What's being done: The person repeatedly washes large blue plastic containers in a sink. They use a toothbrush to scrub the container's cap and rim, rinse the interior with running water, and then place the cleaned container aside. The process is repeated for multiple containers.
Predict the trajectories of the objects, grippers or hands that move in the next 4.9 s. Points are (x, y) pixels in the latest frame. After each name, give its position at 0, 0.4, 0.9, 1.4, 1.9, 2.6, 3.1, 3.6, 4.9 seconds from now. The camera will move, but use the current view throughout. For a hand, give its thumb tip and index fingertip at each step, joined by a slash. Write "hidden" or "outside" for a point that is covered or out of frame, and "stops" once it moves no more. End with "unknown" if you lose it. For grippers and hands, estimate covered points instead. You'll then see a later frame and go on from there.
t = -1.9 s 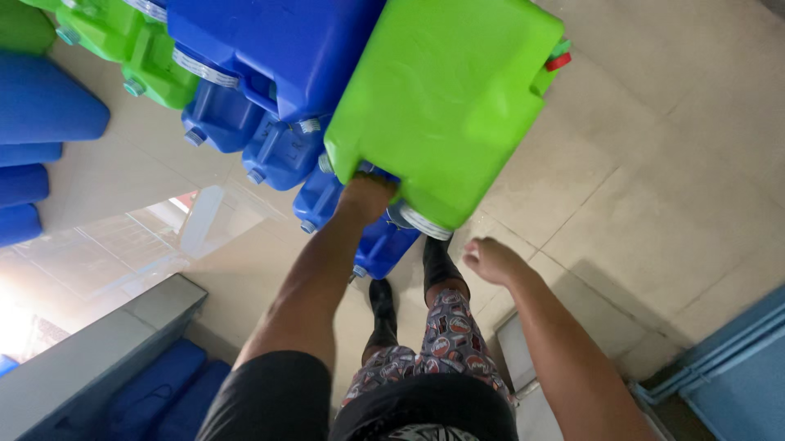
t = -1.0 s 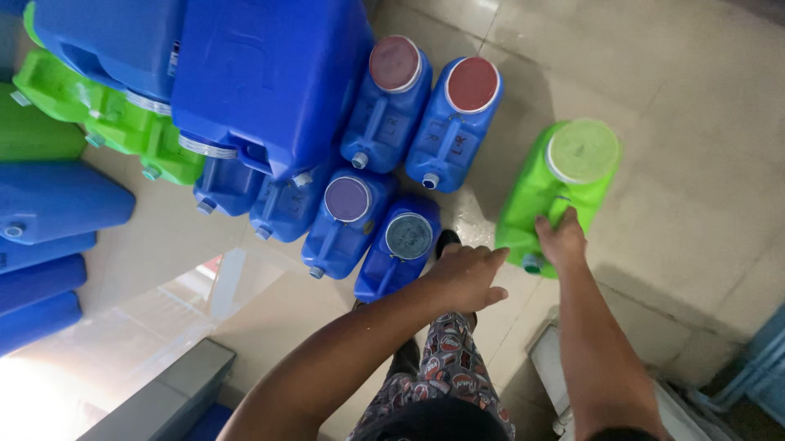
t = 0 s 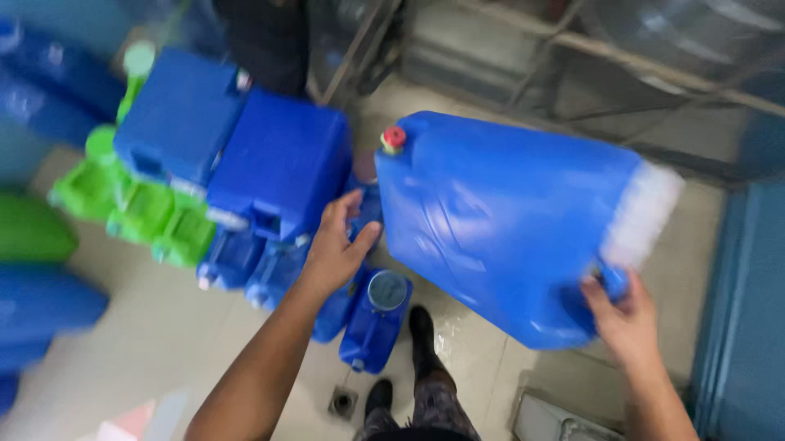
blue jerrycan with red lid: (515, 227) outside hidden outside outside outside outside outside outside
left hand: (375, 229)/(355, 194) (746, 328)/outside unknown
right hand: (586, 282)/(597, 272) outside outside outside outside outside outside outside outside

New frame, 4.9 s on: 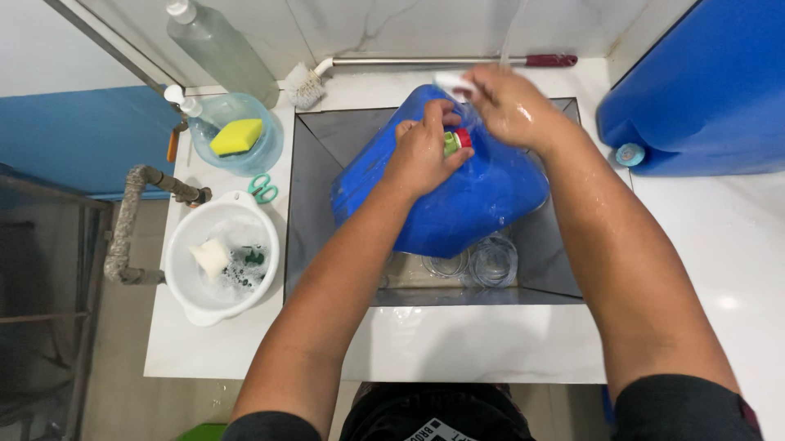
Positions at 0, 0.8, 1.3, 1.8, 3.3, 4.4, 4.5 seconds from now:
blue jerrycan with red lid: (442, 178) (430, 180) (426, 178) (432, 185) (431, 184) (434, 191) (433, 183)
white and orange toothbrush: (472, 88) (493, 124) (505, 118) (538, 108) (472, 148) (478, 198) (455, 180)
left hand: (469, 156)/(446, 106) (463, 167)/(447, 98) (453, 165)/(437, 93) (462, 171)/(439, 99) (465, 179)/(451, 96) (448, 193)/(441, 105) (452, 193)/(446, 106)
right hand: (478, 95)/(471, 85) (463, 128)/(487, 123) (460, 137)/(484, 135) (472, 126)/(498, 124) (477, 180)/(473, 149) (478, 205)/(466, 178) (469, 202)/(459, 176)

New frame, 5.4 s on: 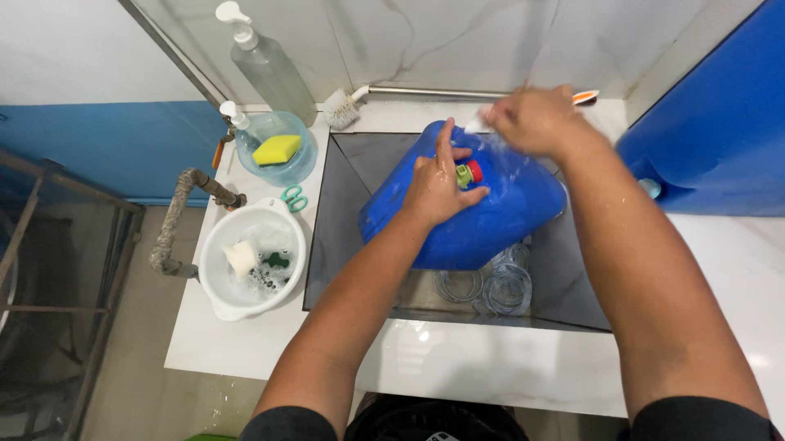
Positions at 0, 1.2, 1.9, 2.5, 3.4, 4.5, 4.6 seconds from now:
blue jerrycan with red lid: (461, 200) (464, 203) (463, 221) (475, 216) (447, 205) (451, 207) (439, 209)
white and orange toothbrush: (530, 111) (508, 112) (596, 220) (492, 154) (501, 123) (522, 122) (527, 132)
left hand: (484, 194)/(447, 119) (477, 196)/(465, 163) (361, 223)/(341, 207) (480, 208)/(452, 156) (440, 210)/(414, 172) (439, 200)/(420, 173) (419, 205)/(399, 179)
right hand: (484, 114)/(494, 113) (500, 89)/(496, 90) (595, 188)/(582, 199) (469, 129)/(461, 128) (484, 141)/(492, 125) (512, 143)/(523, 138) (512, 161)/(530, 149)

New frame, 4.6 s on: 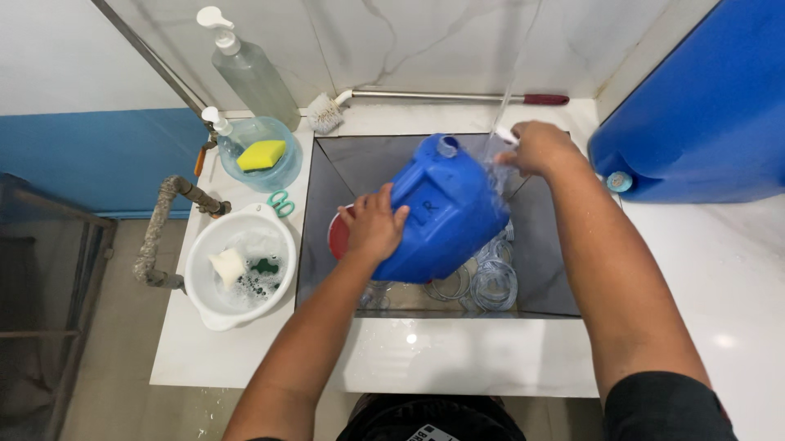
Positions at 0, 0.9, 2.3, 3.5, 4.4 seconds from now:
blue jerrycan with red lid: (427, 212) (442, 251) (448, 220) (436, 218) (402, 242)
white and orange toothbrush: (509, 137) (269, 250) (246, 251) stops
left hand: (408, 208)/(387, 183) (445, 278)/(432, 238) (475, 235)/(440, 187) (439, 235)/(419, 177) (422, 264)/(393, 237)
right hand: (496, 165)/(512, 153) (270, 256)/(254, 254) (480, 125)/(481, 133) (471, 115)/(469, 108) (242, 254)/(246, 238)

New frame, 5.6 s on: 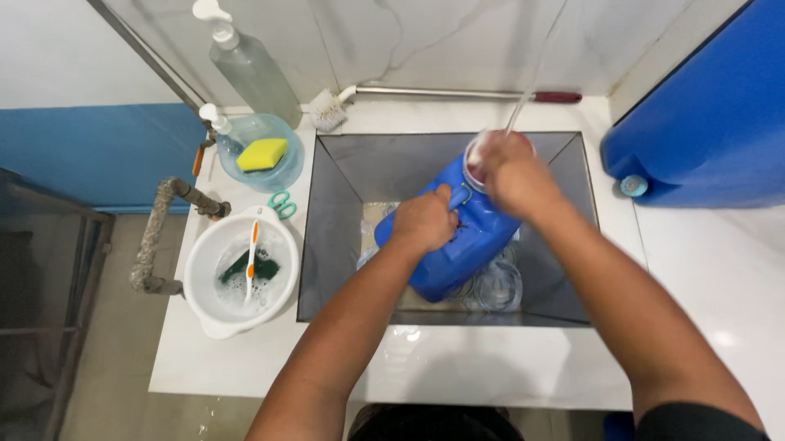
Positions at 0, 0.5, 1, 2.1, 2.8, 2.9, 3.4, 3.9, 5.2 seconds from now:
blue jerrycan with red lid: (454, 227) (444, 230) (447, 237) (449, 243) (396, 256) (401, 259) (393, 238) (411, 253) (447, 228)
white sponge: (481, 152) (476, 146) (462, 169) (494, 184) (497, 170) (456, 157) (402, 212) (445, 136) (436, 171)
small dark blue screw cap: hidden hidden hidden (447, 153) (276, 200) (282, 196) (259, 195) (330, 195) hidden
left hand: (455, 217)/(444, 203) (440, 218)/(425, 205) (443, 243)/(434, 224) (448, 198)/(411, 165) (285, 239)/(299, 229) (289, 243)/(301, 231) (267, 252)/(291, 254) (333, 259)/(306, 209) (438, 224)/(424, 192)
right hand: (488, 158)/(486, 142) (479, 162)/(471, 156) (459, 180)/(459, 178) (485, 196)/(493, 186) (460, 176)/(462, 159) (439, 165)/(444, 151) (393, 261)/(395, 218) (457, 138)/(443, 127) (443, 191)/(436, 171)

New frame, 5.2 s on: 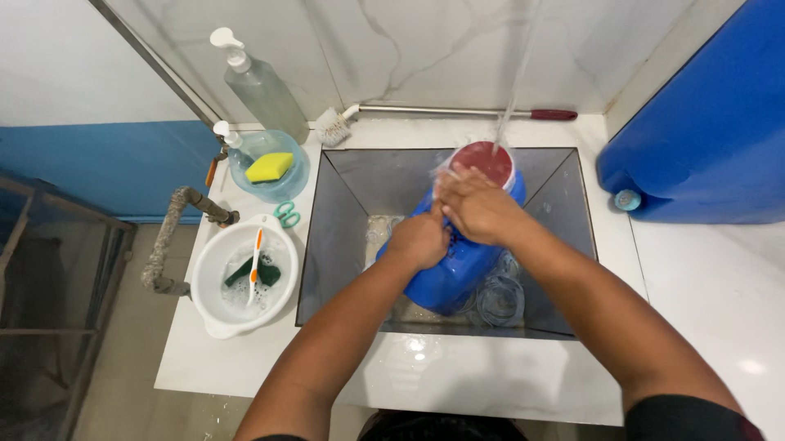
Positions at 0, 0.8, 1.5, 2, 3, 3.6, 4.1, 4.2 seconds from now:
blue jerrycan with red lid: (456, 235) (448, 232) (433, 244) (443, 238) (430, 254) (449, 229) (455, 233) (477, 237)
white sponge: (442, 180) (473, 176) (484, 202) (496, 127) (241, 282) stops
small dark blue screw cap: hidden hidden (449, 166) (463, 163) (467, 215) (516, 174) (559, 215) (568, 224)
left hand: (447, 231)/(434, 200) (470, 225)/(439, 179) (437, 204)/(422, 195) (443, 190)/(429, 177) (424, 247)/(419, 223) (467, 185)/(459, 166) (470, 199)/(467, 176) (494, 194)/(491, 166)
right hand: (452, 199)/(446, 180) (463, 191)/(468, 173) (480, 203)/(478, 205) (495, 119)/(504, 127) (291, 268)/(263, 234) (485, 129)/(482, 132) (498, 176)/(495, 155) (492, 213)/(488, 187)

